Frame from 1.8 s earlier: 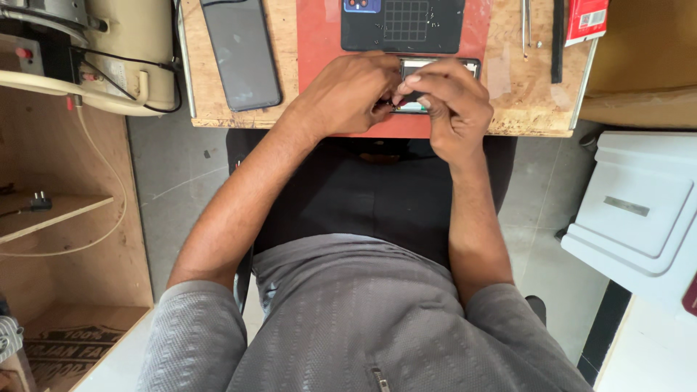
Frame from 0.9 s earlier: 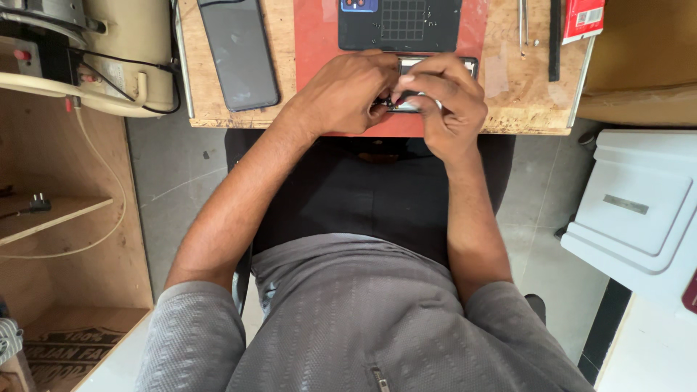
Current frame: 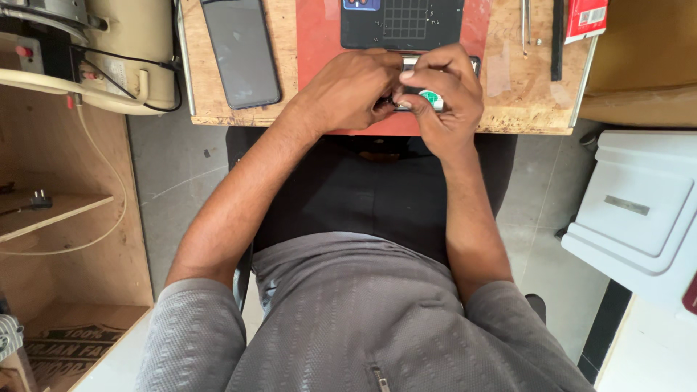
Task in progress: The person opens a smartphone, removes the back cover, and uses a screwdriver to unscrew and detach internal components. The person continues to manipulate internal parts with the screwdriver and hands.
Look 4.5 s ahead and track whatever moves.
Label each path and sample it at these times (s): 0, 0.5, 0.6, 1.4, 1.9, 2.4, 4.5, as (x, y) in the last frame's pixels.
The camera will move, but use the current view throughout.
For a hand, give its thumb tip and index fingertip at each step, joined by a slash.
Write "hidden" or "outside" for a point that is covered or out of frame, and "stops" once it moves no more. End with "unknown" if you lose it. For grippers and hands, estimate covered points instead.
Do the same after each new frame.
black and purple precision screwdriver: (409, 90) (439, 82) (468, 71) (476, 65) (472, 64) (407, 73) (379, 99)
left hand: (391, 110)/(388, 93) (389, 109)/(386, 103) (392, 108)/(385, 105) (381, 87)/(388, 84) (383, 17)/(383, 18) (370, 127)/(373, 60) (360, 117)/(358, 112)
right hand: (400, 96)/(402, 76) (442, 82)/(462, 56) (475, 72)/(515, 30) (491, 62)/(530, 21) (485, 59)/(524, 15) (402, 79)/(426, 37) (392, 90)/(401, 93)

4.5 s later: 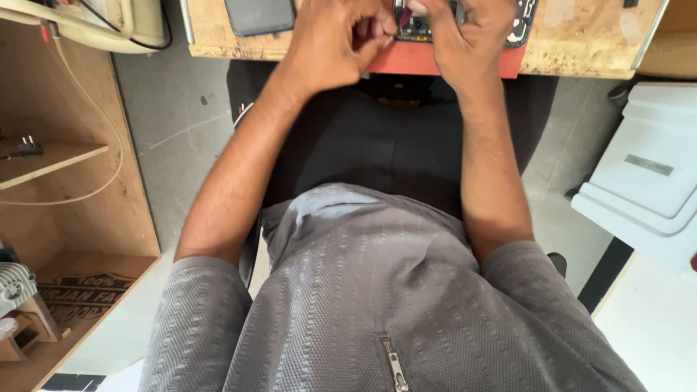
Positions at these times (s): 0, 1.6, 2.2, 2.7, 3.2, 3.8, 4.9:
black and purple precision screwdriver: (407, 11) hidden hidden outside outside outside outside
left hand: (381, 38)/(380, 30) (363, 46)/(380, 22) unknown

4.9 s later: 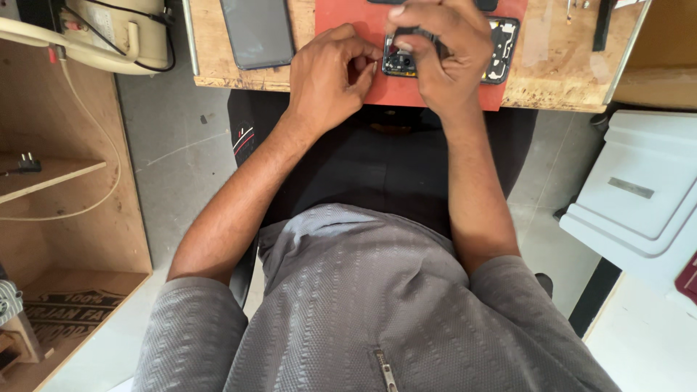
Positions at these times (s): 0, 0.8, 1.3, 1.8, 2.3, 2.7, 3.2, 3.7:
black and purple precision screwdriver: (405, 35) (428, 20) (427, 20) (424, 24) (406, 45) (397, 42) (433, 18) (438, 16)
left hand: (369, 67)/(372, 58) (383, 63)/(370, 66) (368, 59)/(360, 63) (373, 66)/(371, 66) (373, 67)/(369, 68) (372, 67)/(370, 65) (378, 61)/(372, 64) (364, 73)/(373, 52)
right hand: (394, 31)/(398, 9) (441, 5)/outside (437, 8)/outside (426, 22)/outside (383, 45)/(385, 25) (391, 44)/(390, 21) (446, 12)/outside (457, 5)/outside

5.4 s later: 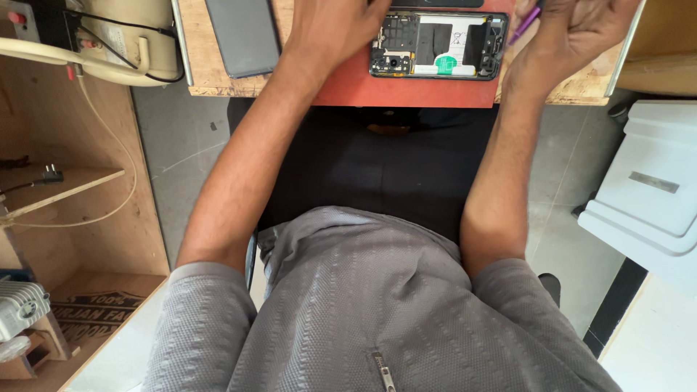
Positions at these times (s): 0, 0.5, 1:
black and purple precision screwdriver: (535, 13) (430, 28) (427, 28)
left hand: outside/(368, 2) (371, 54)/(374, 38) (369, 46)/(369, 34)
right hand: outside (433, 6)/outside (422, 24)/outside

